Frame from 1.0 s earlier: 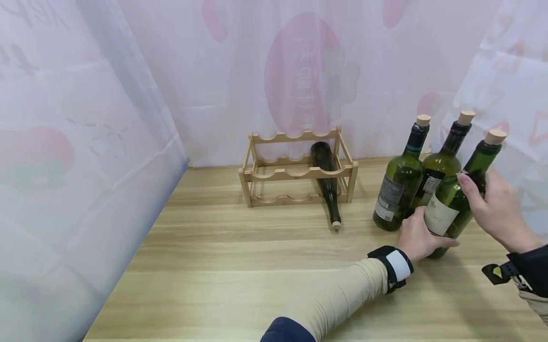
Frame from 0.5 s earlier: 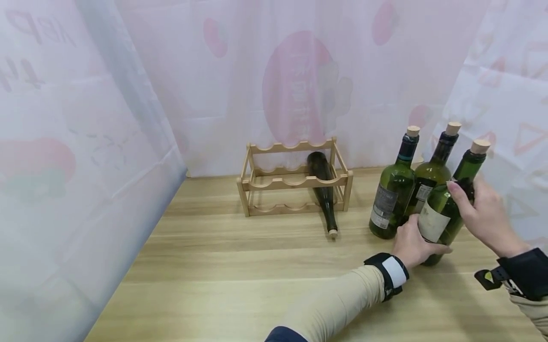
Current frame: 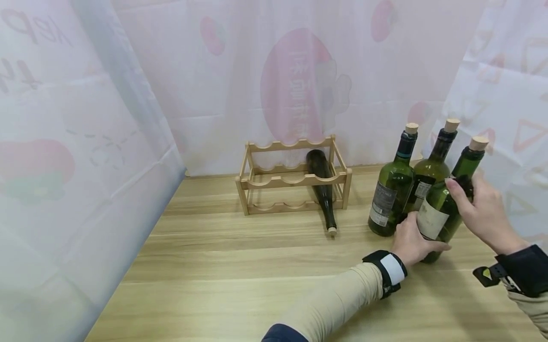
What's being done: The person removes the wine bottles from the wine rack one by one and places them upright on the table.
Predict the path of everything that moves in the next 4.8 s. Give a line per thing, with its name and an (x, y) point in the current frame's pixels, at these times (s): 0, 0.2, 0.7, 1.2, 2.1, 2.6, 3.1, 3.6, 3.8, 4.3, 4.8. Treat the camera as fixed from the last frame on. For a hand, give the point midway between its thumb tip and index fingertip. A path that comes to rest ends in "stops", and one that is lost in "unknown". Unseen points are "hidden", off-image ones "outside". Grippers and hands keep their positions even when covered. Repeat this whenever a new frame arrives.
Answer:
left hand: (427, 229) (428, 229) (425, 229) (411, 232) (370, 212) (344, 204) (326, 204) (322, 207) (323, 209) (321, 207) (320, 205)
right hand: (444, 179) (445, 180) (457, 192) (425, 199) (363, 190) (340, 184) (328, 181) stops

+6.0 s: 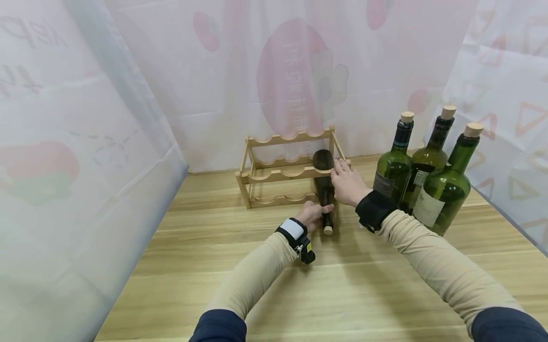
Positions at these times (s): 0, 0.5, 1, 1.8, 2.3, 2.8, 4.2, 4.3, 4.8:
dark tapered wine bottle with cork: (325, 182) (324, 184) (323, 189) (318, 201) (316, 206) (315, 212) (312, 216) stops
left hand: (326, 207) (323, 210) (320, 216) (310, 231) (304, 236) (301, 243) (294, 247) stops
right hand: (327, 178) (327, 179) (324, 187) (313, 193) (309, 197) (307, 202) (307, 205) stops

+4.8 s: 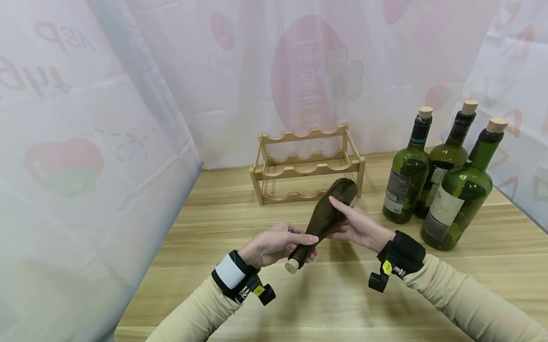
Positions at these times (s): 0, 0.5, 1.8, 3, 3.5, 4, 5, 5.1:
dark tapered wine bottle with cork: (327, 214) (330, 214) (342, 213) (344, 207) (340, 199) (339, 186) (350, 183) (351, 183)
left hand: (309, 243) (312, 244) (321, 239) (319, 217) (313, 210) (337, 195) (342, 193) (343, 193)
right hand: (323, 203) (325, 204) (345, 206) (314, 215) (318, 201) (320, 184) (339, 152) (341, 151)

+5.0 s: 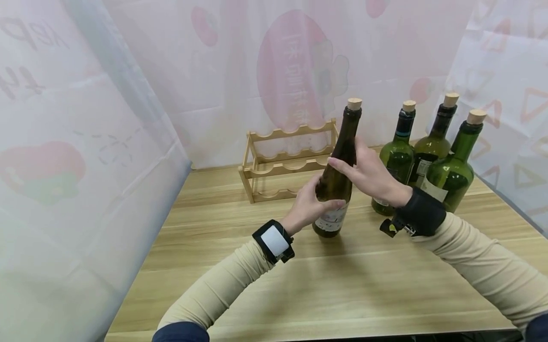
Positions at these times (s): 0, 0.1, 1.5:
dark tapered wine bottle with cork: (338, 179) (339, 179) (363, 176)
left hand: (331, 189) (332, 189) (356, 187)
right hand: (327, 149) (328, 147) (357, 142)

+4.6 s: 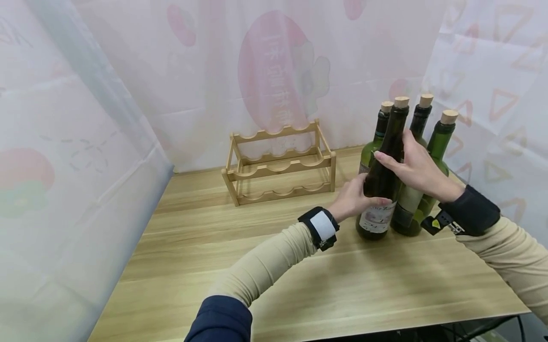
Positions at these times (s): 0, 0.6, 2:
right hand: (378, 139) (377, 141) (382, 154)

